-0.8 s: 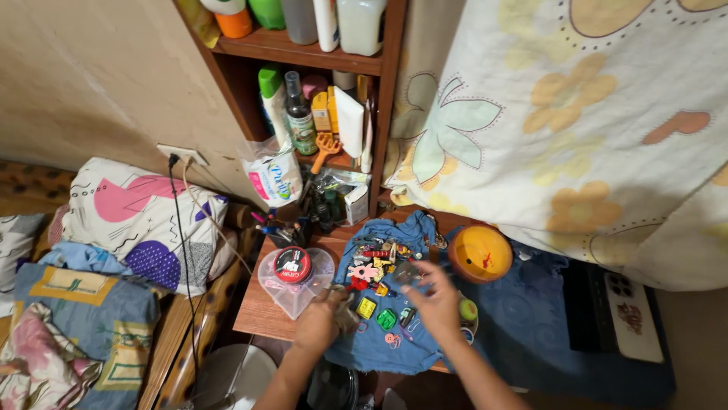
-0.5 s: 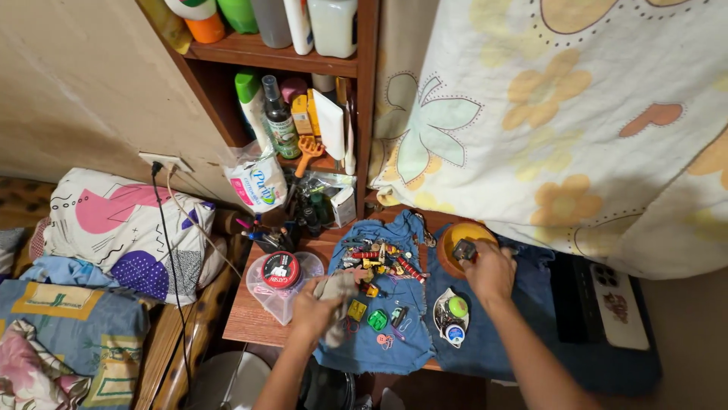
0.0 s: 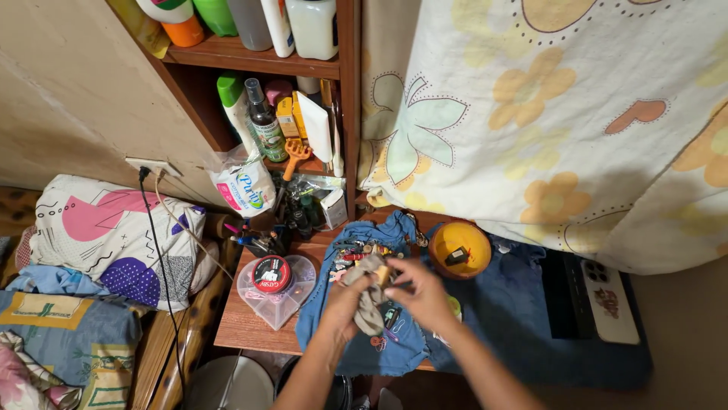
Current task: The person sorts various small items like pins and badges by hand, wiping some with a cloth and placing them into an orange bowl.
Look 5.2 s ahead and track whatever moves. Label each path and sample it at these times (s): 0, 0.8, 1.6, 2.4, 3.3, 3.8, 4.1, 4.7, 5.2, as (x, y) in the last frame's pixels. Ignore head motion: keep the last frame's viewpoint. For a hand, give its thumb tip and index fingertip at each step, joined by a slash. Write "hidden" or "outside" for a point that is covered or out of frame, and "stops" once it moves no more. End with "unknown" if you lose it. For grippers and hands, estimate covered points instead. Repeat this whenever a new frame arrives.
grey-beige wiping cloth: (370, 296) (304, 305) (303, 305) (332, 289) (315, 299) (309, 301) (311, 304) (319, 310) (341, 296)
round green badge: (369, 322) (369, 322) (347, 311) (453, 237) (448, 245) (445, 250) stops
small pale orange block: hidden hidden hidden hidden (426, 261) (476, 227) (413, 266) hidden hidden
red striped hair clips: (399, 269) (399, 269) (399, 269) (399, 269) (399, 269) (399, 269) (399, 269) (403, 270) (391, 285)
left hand: (371, 278)/(371, 271) (308, 292)/(305, 283) (308, 292)/(304, 285) (318, 269)/(329, 267) (302, 282)/(317, 284) (293, 285)/(306, 281) (294, 285)/(307, 282) (303, 293)/(305, 284) (337, 281)/(338, 278)
right hand: (388, 292)/(390, 261) (389, 301)/(397, 304) (351, 324)/(351, 298) (443, 245)/(453, 238) (434, 252)/(419, 241) (481, 226)/(480, 217) (420, 260)/(415, 250) (414, 287)/(419, 283) (389, 308)/(393, 301)

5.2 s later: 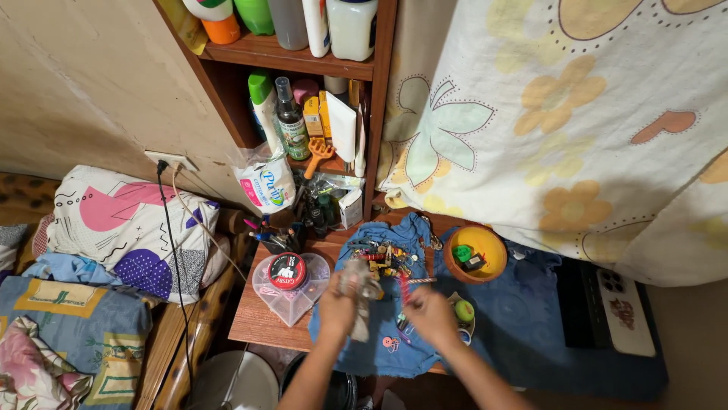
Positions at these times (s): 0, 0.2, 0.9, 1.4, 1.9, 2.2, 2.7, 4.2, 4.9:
grey-beige wiping cloth: (358, 294) (349, 288) (398, 296) (383, 286) (370, 285) (380, 280) (374, 273) (363, 272) (340, 278)
small pale orange block: hidden hidden (414, 316) (418, 311) (428, 298) (412, 306) (424, 302) hidden hidden
red striped hair clips: (407, 286) (412, 275) (408, 271) (405, 268) (414, 263) (402, 270) (406, 263) (479, 243) (487, 259)
left hand: (354, 279)/(355, 276) (346, 273)/(347, 268) (399, 287)/(396, 269) (381, 273)/(381, 257) (366, 273)/(367, 257) (377, 268)/(374, 252) (364, 257)/(375, 253) (360, 246)/(366, 257) (315, 253)/(339, 261)
right hand: (404, 308)/(409, 302) (428, 286)/(432, 277) (399, 293)/(397, 295) (400, 290)/(399, 290) (417, 276)/(414, 276) (397, 285)/(394, 285) (410, 278)/(407, 281) (491, 249)/(494, 240) (407, 249)/(408, 245)

